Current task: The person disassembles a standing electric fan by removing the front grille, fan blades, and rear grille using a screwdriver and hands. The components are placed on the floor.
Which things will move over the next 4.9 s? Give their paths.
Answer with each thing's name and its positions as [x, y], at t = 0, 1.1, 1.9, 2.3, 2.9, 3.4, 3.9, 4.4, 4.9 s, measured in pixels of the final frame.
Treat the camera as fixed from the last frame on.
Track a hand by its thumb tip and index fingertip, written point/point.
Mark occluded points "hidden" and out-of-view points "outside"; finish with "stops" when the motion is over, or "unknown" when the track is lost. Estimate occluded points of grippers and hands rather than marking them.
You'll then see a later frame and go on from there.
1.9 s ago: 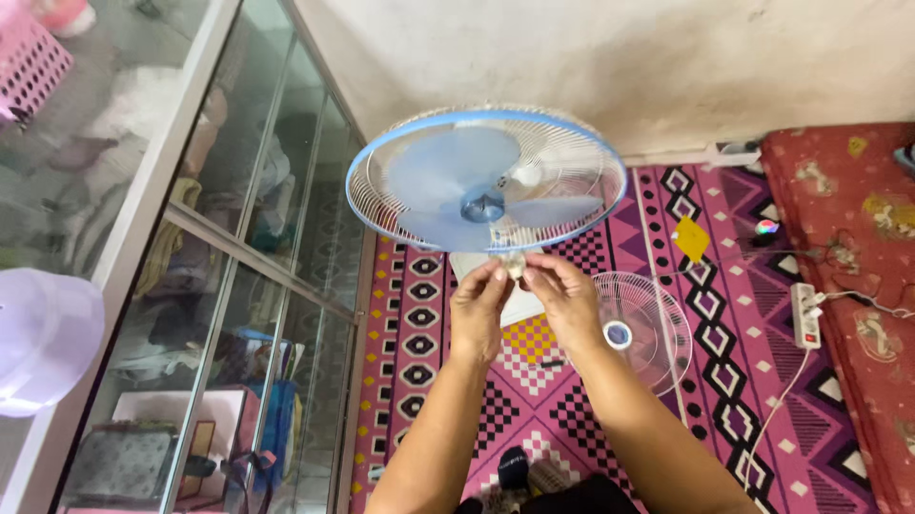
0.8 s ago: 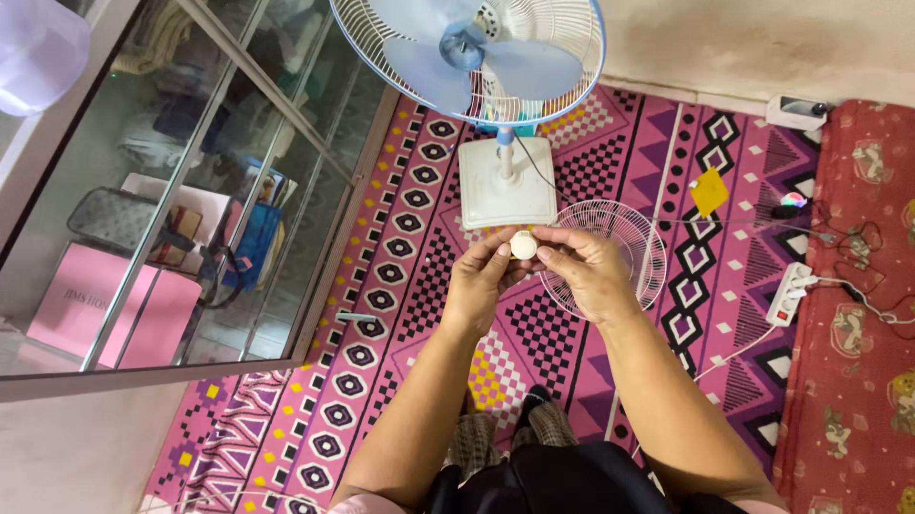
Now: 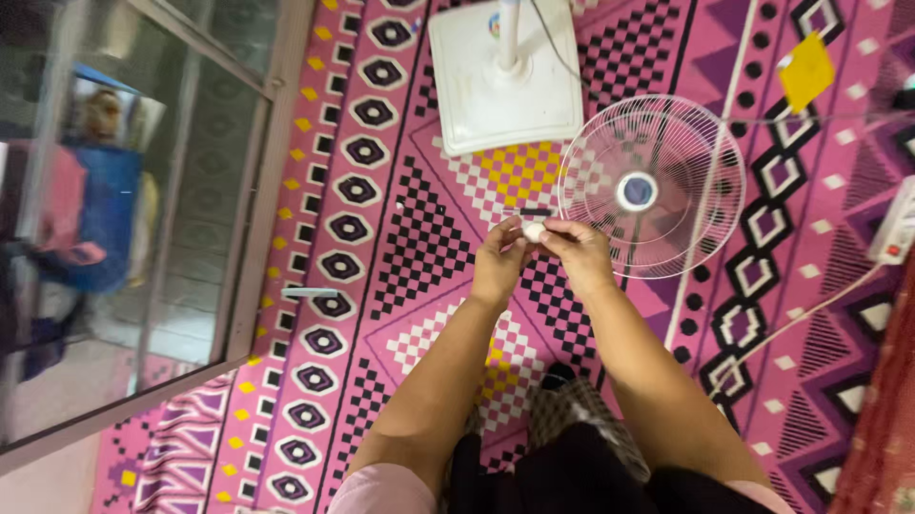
small white round blade cap: [533, 230] [641, 481] stops
left hand: [525, 241]/[520, 220] [520, 254]/[518, 238] [497, 274]/[491, 251] [481, 315]/[474, 281] [434, 352]/[428, 308] [370, 220]/[370, 170] outside outside outside
right hand: [544, 235]/[544, 224] [548, 258]/[551, 248] [616, 257]/[610, 242] [664, 336]/[651, 309] [645, 320]/[627, 285] [636, 151]/[624, 127] outside outside outside

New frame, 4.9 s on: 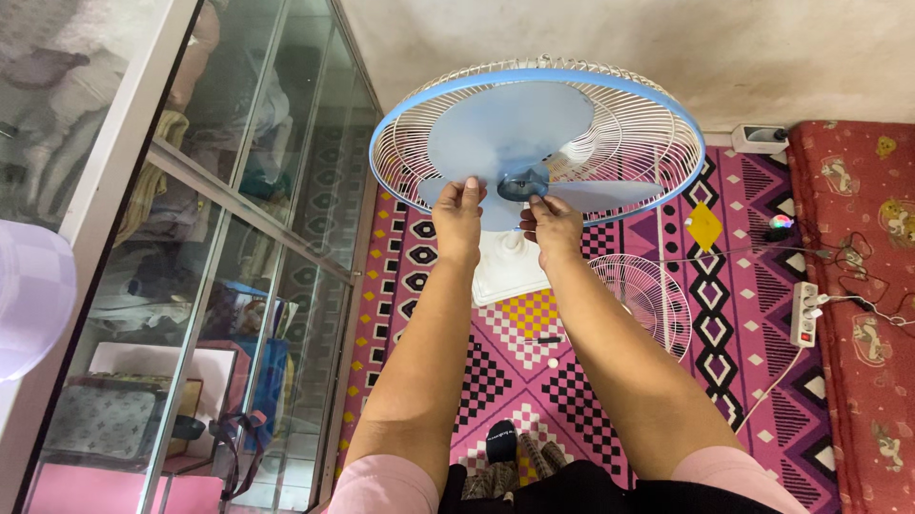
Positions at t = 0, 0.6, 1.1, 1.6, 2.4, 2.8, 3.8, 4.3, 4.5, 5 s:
translucent blue fan blades: [520, 183] [520, 187] [521, 188] [521, 188] [520, 191] [520, 191] [519, 195] [522, 219] [532, 236] [540, 238]
left hand: [473, 182]/[479, 187] [475, 183]/[481, 189] [475, 187]/[481, 191] [475, 188]/[480, 193] [474, 189]/[479, 194] [473, 191]/[478, 193] [472, 199]/[477, 201] [471, 229]/[477, 230] [476, 250]/[482, 246] [480, 260]/[486, 255]
right hand: [533, 199]/[528, 203] [533, 201]/[529, 205] [534, 204]/[531, 206] [533, 204]/[530, 206] [532, 206]/[530, 206] [532, 206]/[530, 207] [532, 210]/[530, 209] [542, 233]/[542, 236] [555, 252]/[560, 253] [572, 274]/[574, 258]

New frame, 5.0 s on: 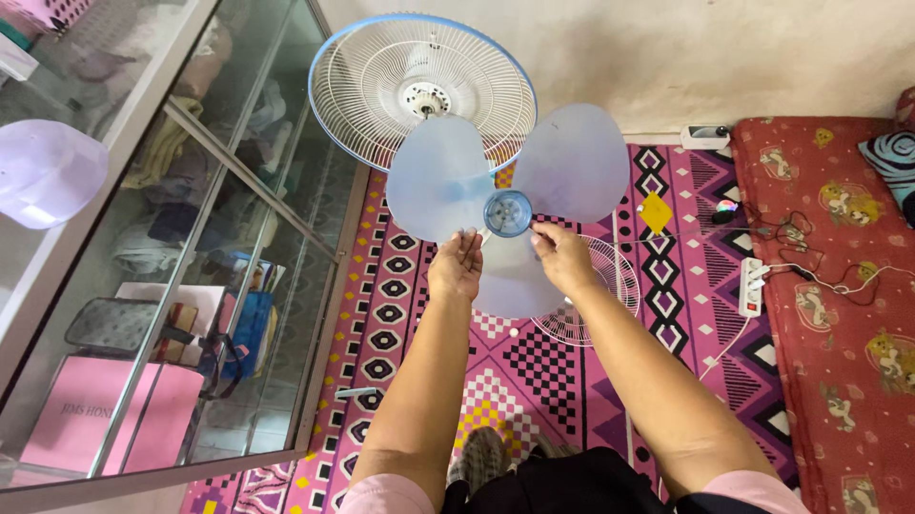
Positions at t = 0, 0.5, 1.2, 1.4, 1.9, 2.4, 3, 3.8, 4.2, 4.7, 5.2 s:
translucent blue fan blades: [508, 213] [512, 222] [579, 318] [619, 363] [700, 439] [708, 454] [613, 390] stops
left hand: [454, 235]/[460, 232] [450, 244]/[451, 248] [541, 359]/[538, 345] [577, 392]/[574, 375] [639, 447]/[640, 427] [653, 458]/[653, 438] [605, 446]/[601, 426] [473, 394]/[464, 355] [395, 382]/[382, 341] [311, 330]/[294, 289] [313, 235]/[297, 199]
right hand: [533, 238]/[535, 224] [538, 247]/[536, 234] [604, 341]/[602, 330] [638, 388]/[636, 379] [706, 471]/[709, 465] [712, 489]/[713, 479] [726, 490]/[738, 472] [703, 381]/[709, 336] [627, 352]/[629, 302] [505, 278]/[500, 230] [473, 207]/[474, 166]

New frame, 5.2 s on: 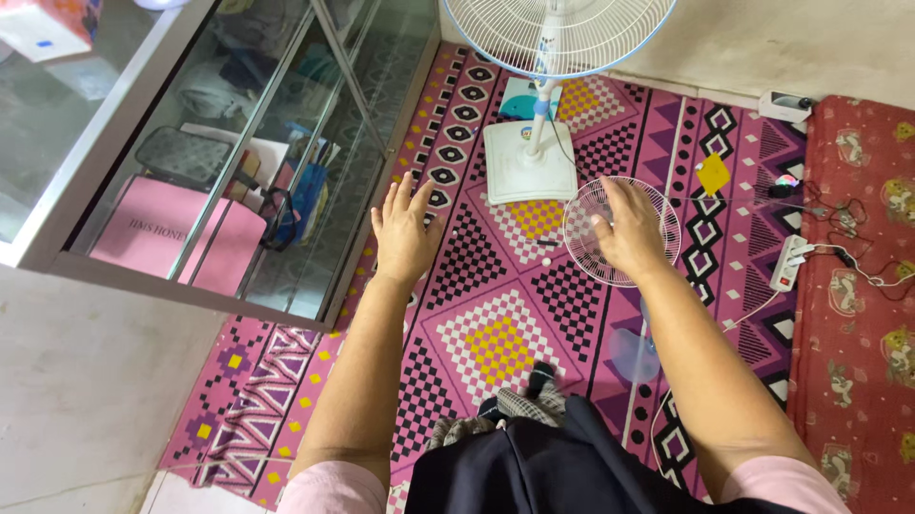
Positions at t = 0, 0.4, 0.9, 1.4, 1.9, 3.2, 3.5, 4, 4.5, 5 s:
left hand: [441, 221]/[430, 183] [473, 168]/[464, 126] [517, 68]/[513, 18] [535, 19]/outside outside outside outside [558, 7]/outside [560, 10]/outside [560, 16]/outside
right hand: [594, 218]/[606, 176] [593, 166]/[608, 133] [595, 42]/[597, 43] outside outside outside outside outside outside outside

